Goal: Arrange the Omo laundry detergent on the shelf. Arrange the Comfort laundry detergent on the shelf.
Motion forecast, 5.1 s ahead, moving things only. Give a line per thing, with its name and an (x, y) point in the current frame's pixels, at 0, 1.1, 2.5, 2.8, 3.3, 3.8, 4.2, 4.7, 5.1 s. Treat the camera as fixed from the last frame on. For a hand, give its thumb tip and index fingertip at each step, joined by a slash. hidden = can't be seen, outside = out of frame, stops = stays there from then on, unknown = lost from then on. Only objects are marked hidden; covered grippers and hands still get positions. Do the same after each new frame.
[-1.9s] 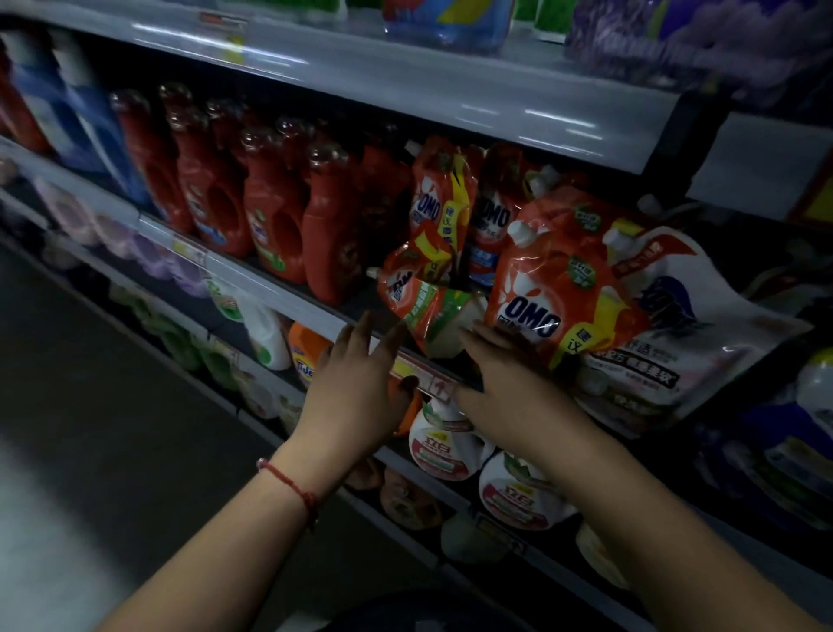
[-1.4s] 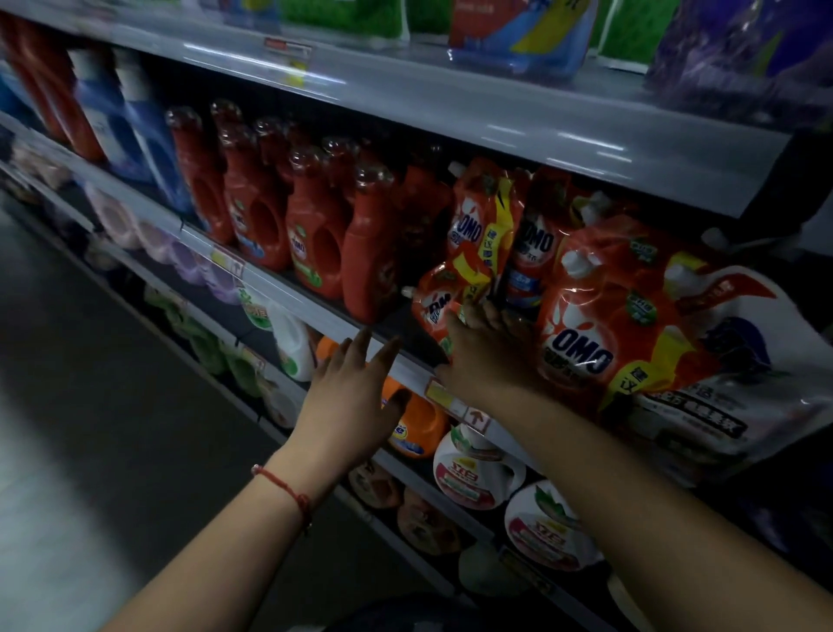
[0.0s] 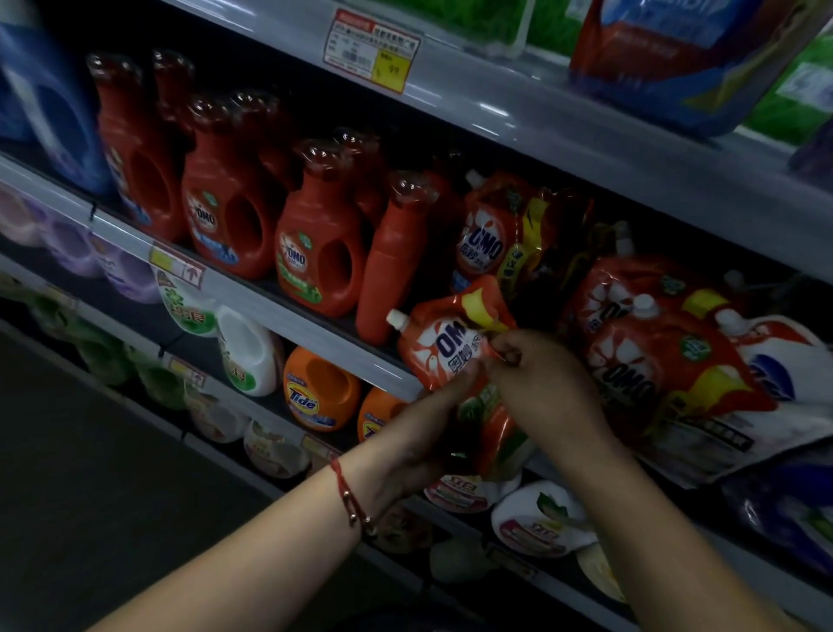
red Omo detergent pouch: (466, 371) (477, 359) (534, 330) (534, 330) (534, 330) hidden hidden hidden hidden
left hand: (480, 365)/(487, 377) (442, 414)/(436, 342) (565, 397)/(523, 312) (774, 465)/(733, 296) outside outside outside outside outside
right hand: (488, 350)/(482, 341) (500, 375)/(496, 379) (662, 453)/(667, 351) outside unknown

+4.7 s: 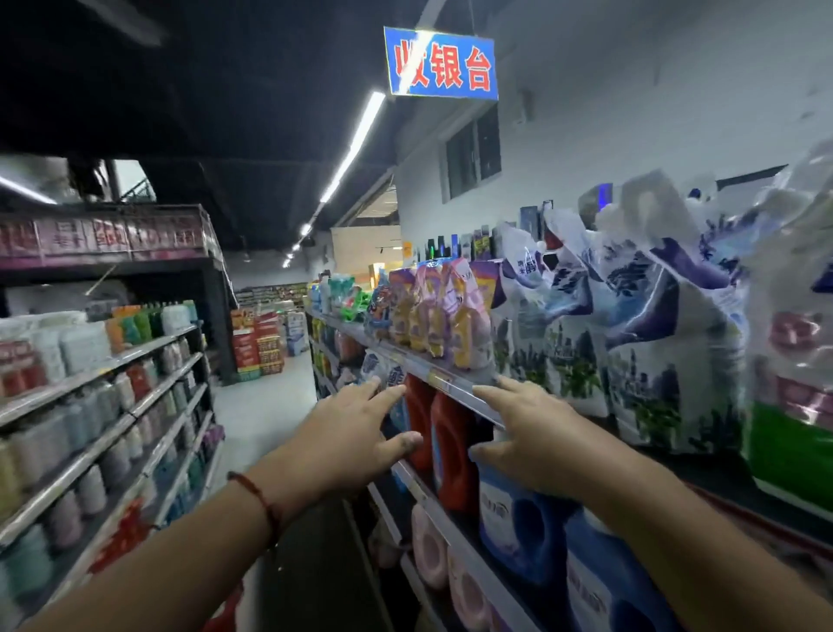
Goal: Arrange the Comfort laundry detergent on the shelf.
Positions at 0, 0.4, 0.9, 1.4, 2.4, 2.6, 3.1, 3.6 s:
pink Comfort pouch: (422, 310) (422, 310) (422, 310) (417, 307) (382, 303) (362, 348) (349, 424) (311, 425)
left hand: (424, 430)/(405, 375) (371, 380)/(361, 347) (358, 357)/(360, 335) (370, 343)/(377, 324) (341, 310)/(378, 321) (335, 348)/(354, 354) (328, 413)/(349, 403) (293, 425)/(330, 396)
right hand: (459, 441)/(465, 370) (382, 382)/(393, 341) (369, 346)/(385, 327) (396, 312)/(407, 325) (362, 288)/(357, 297) (343, 327)/(339, 334) (328, 415)/(349, 419) (285, 417)/(304, 428)

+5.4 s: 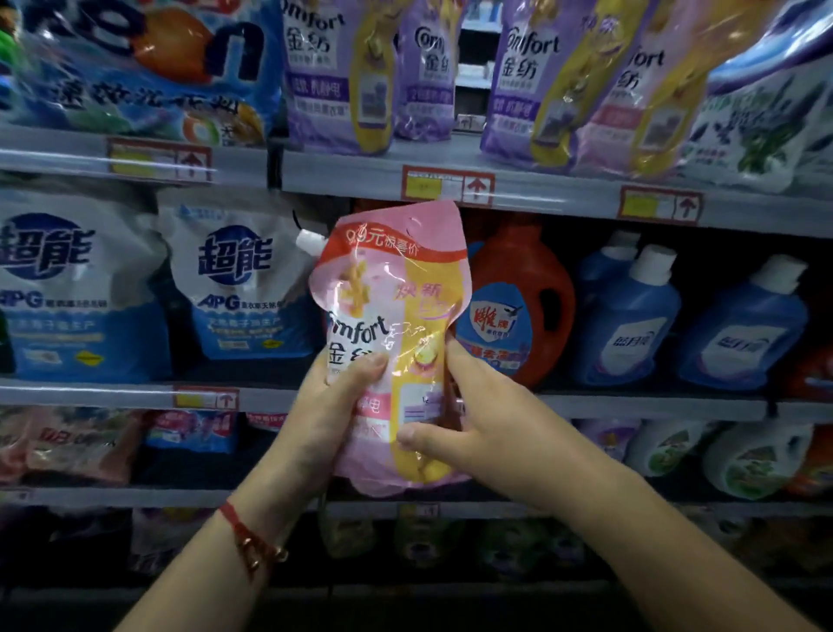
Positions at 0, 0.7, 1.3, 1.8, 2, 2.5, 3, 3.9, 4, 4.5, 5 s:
pink Comfort pouch: (393, 349) (351, 153) (313, 127) (332, 126) (376, 114) outside (566, 73) (574, 72) (575, 71) (585, 71) (579, 75)
purple Comfort pouch: (553, 72) (553, 72) (531, 58) (462, 57) (484, 52) (445, 67) stops
pink Comfort pouch: (657, 81) (657, 81) (657, 81) (657, 81) (657, 81) (657, 81) (657, 81) (702, 84) (705, 85) (716, 79) (701, 87)
left hand: (389, 361)/(392, 345) (345, 154)/(325, 113) (289, 97)/(261, 57) (320, 118)/(300, 84) (371, 104)/(359, 77) outside (595, 81)/(522, 103) outside outside outside outside
right hand: (392, 429)/(405, 334) (556, 104)/(622, 37) (518, 91)/(534, 90) (444, 100)/(448, 95) (456, 95)/(461, 101) outside (621, 65)/(613, 73) outside outside/(744, 1) outside outside

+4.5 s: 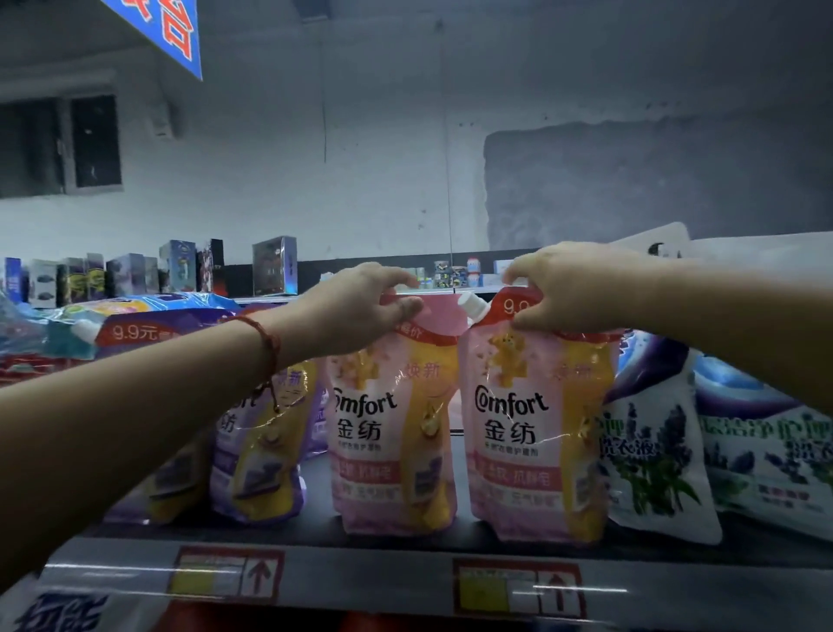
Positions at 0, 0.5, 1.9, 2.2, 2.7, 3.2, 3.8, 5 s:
purple Comfort pouch: (264, 424) (264, 424) (261, 419) (178, 417) (210, 417) (226, 415) (207, 417) (202, 416)
purple Comfort pouch: (159, 417) (159, 417) (72, 420) (58, 428) stops
left hand: (424, 301)/(421, 289) (269, 326)/(286, 281) (173, 326)/(196, 317) (257, 337)/(283, 297) (254, 316)/(252, 319) (271, 310)/(268, 313) (222, 339)/(251, 292) (161, 437)/(184, 354)
right hand: (508, 320)/(505, 288) (294, 329)/(310, 294) (240, 320)/(244, 317) (194, 374)/(203, 386) (291, 508)/(297, 505) (299, 496)/(316, 488) (212, 464)/(282, 394) (205, 502)/(255, 416)

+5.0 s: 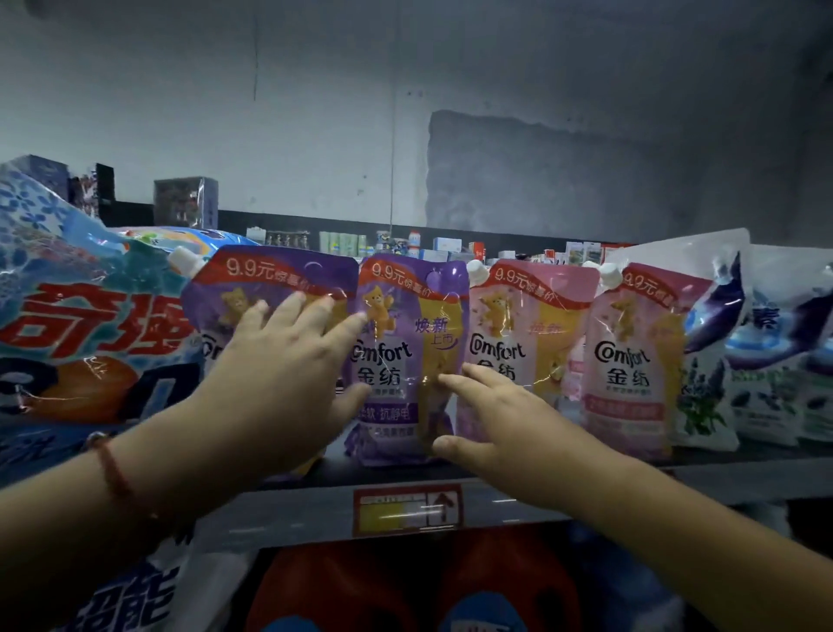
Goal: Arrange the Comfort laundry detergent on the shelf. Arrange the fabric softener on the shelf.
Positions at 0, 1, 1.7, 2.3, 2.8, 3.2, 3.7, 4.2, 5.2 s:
left hand: (378, 378)/(365, 296) outside outside outside/(826, 340) outside outside outside outside outside
right hand: (429, 438)/(434, 361) outside outside outside outside outside outside outside outside/(823, 280)

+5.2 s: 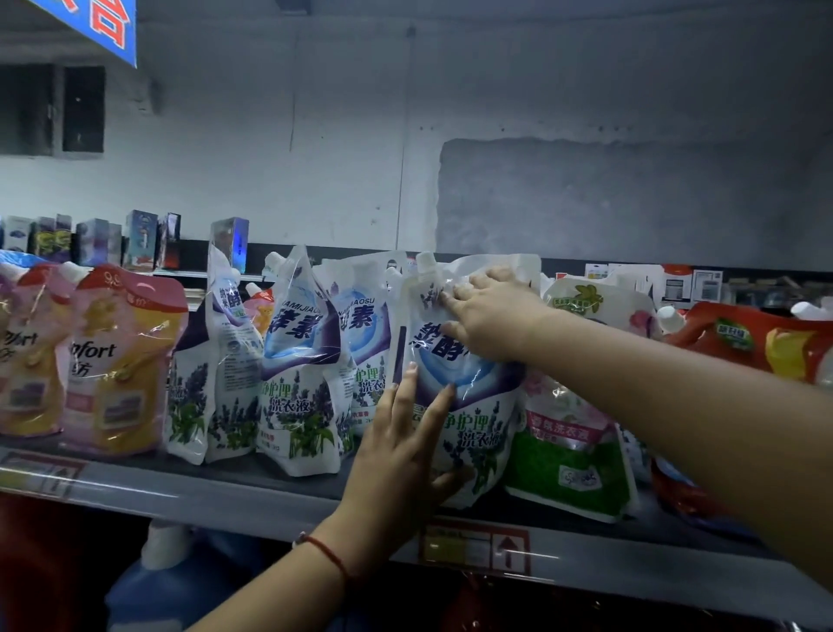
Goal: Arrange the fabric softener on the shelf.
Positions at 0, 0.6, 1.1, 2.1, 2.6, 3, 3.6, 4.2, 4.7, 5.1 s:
white lavender-print pouch: (466, 378) (449, 386) stops
white lavender-print pouch: (302, 362) (302, 362) (307, 361) (320, 361) (316, 360) (325, 356) (316, 361) (310, 369) stops
white lavender-print pouch: (212, 361) (212, 361) (212, 361) (212, 361) (212, 361) (212, 361) (212, 361) (212, 361) (228, 352) (245, 353)
left hand: (468, 469)/(451, 382) (337, 422)/(328, 363) (291, 417)/(284, 339) (295, 404)/(278, 339) (301, 429)/(242, 330) (302, 448)/(259, 336) (301, 443)/(265, 345) (185, 395)/(185, 338) (211, 414)/(189, 342) (201, 405)/(180, 341)
right hand: (442, 322)/(445, 288) (381, 352)/(388, 322) (283, 319)/(293, 307) (301, 253)/(307, 257) (298, 243)/(310, 250) (352, 255)/(358, 265) (340, 252)/(357, 251) (184, 311)/(183, 251) (191, 251)/(205, 256) (220, 254)/(232, 250)

